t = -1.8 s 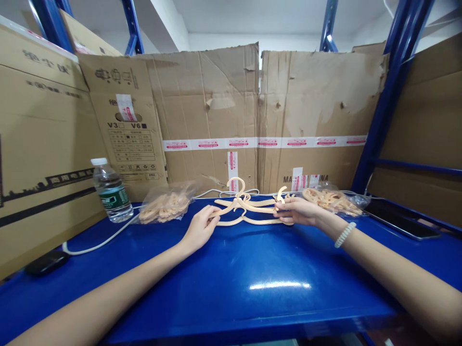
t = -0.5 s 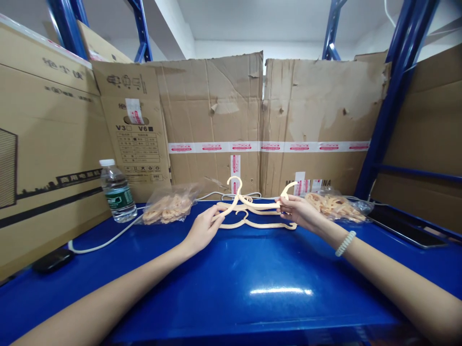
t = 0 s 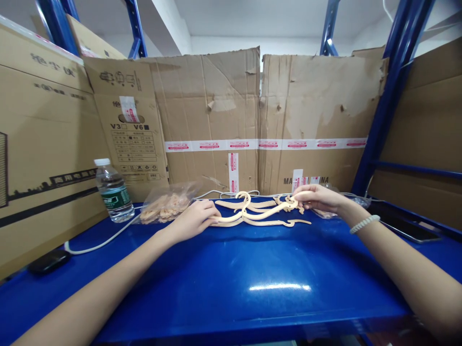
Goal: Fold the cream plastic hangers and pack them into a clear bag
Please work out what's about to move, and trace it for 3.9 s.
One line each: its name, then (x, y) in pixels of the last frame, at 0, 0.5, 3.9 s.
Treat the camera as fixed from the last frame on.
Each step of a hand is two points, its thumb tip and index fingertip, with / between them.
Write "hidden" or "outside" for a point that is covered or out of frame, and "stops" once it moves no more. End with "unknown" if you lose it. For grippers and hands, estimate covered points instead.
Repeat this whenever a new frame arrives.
small cream plastic hook piece: (292, 202) (295, 225) hidden
left hand: (218, 217)/(220, 221) (219, 228)/(220, 229) unknown
right hand: (295, 200)/(294, 200) (294, 229)/(295, 225) (282, 232)/(279, 229)

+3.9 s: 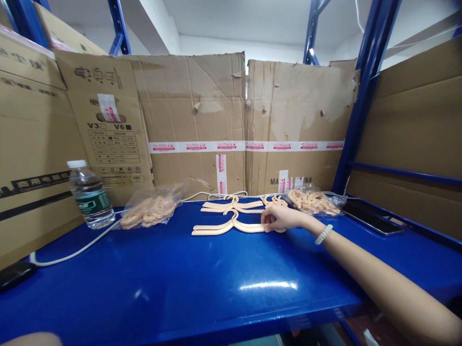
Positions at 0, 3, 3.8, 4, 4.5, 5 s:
cream plastic folding hanger: (234, 207) (234, 207) (234, 207) (234, 207) (242, 183) (225, 208)
right hand: (267, 232)/(265, 230) (261, 209)/(257, 208) (261, 212)/(259, 212) (261, 211)/(261, 213) (268, 200)/(273, 201) (271, 199)/(271, 201)

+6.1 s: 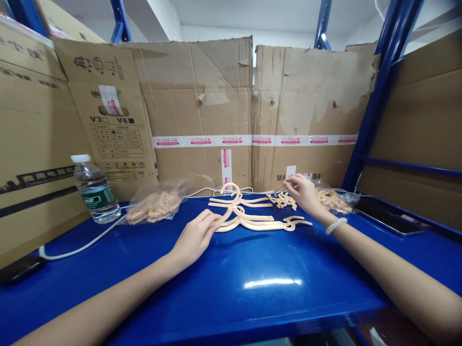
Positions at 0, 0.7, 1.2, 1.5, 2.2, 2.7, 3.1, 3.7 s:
cream plastic folding hanger: (235, 206) (232, 205) (234, 206) (234, 206) (230, 204) (224, 202) (236, 215) (238, 221)
small cream plastic hook piece: hidden (268, 182) (279, 196) (279, 198) (279, 193) (282, 186) (290, 212) (294, 223)
left hand: (217, 223)/(224, 221) (216, 221)/(223, 219) (216, 221)/(223, 221) (215, 221)/(222, 221) (215, 221)/(222, 220) (215, 218)/(220, 217) (214, 223)/(216, 225) (219, 234)/(221, 233)
right hand: (284, 182)/(282, 186) (265, 202)/(270, 197) (270, 210)/(273, 210) (268, 212)/(273, 211) (264, 212)/(273, 209) (266, 197)/(270, 198) (293, 210)/(289, 210) (296, 226)/(297, 222)

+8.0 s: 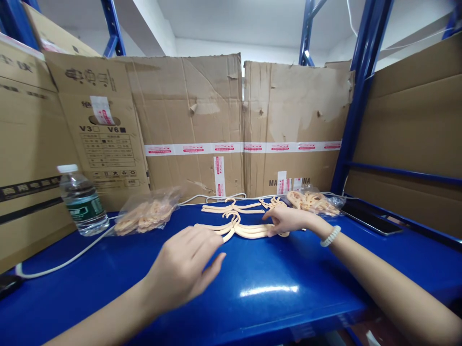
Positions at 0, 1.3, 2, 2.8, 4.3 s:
cream plastic folding hanger: (232, 209) (232, 209) (232, 209) (232, 199) (222, 197)
right hand: (270, 236)/(266, 226) (268, 208)/(269, 208) (260, 204)/(258, 206) (257, 207)/(260, 207) (255, 185)/(257, 186)

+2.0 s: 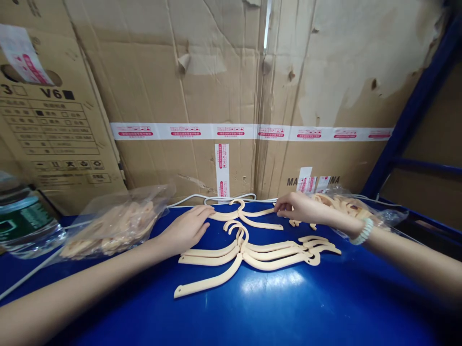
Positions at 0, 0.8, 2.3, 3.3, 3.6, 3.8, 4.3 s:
cream plastic folding hanger: (240, 215) (240, 205) (227, 204) (228, 205) (229, 205) (229, 208) (232, 209)
small cream plastic hook piece: hidden hidden (266, 199) (285, 181) (289, 190) (287, 190) (284, 192)
left hand: (208, 222)/(216, 215) (212, 215)/(215, 216) (202, 226)/(209, 220) (203, 227)/(210, 221) stops
right hand: (279, 214)/(275, 215) (277, 221)/(281, 220) (280, 192)/(278, 191) (275, 200)/(280, 199) (277, 201)/(284, 203) (279, 204)/(285, 204) (277, 213)/(284, 209)

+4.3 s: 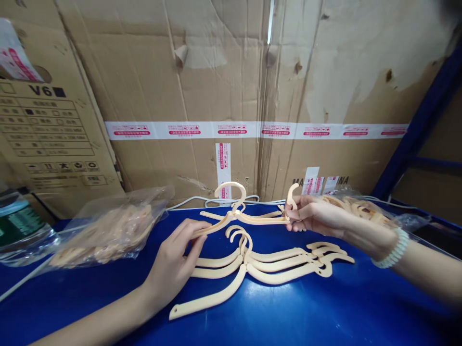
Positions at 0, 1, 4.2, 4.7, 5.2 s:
cream plastic folding hanger: (234, 213) (245, 280) (237, 269) stops
small cream plastic hook piece: (291, 195) (338, 272) (320, 269) (321, 270) (327, 265)
left hand: (203, 236)/(211, 230) (197, 311)/(204, 316) unknown
right hand: (284, 218)/(292, 213) (335, 273)/(336, 271) (320, 265)/(317, 270) (320, 261)/(316, 265) (313, 221)/(310, 223)

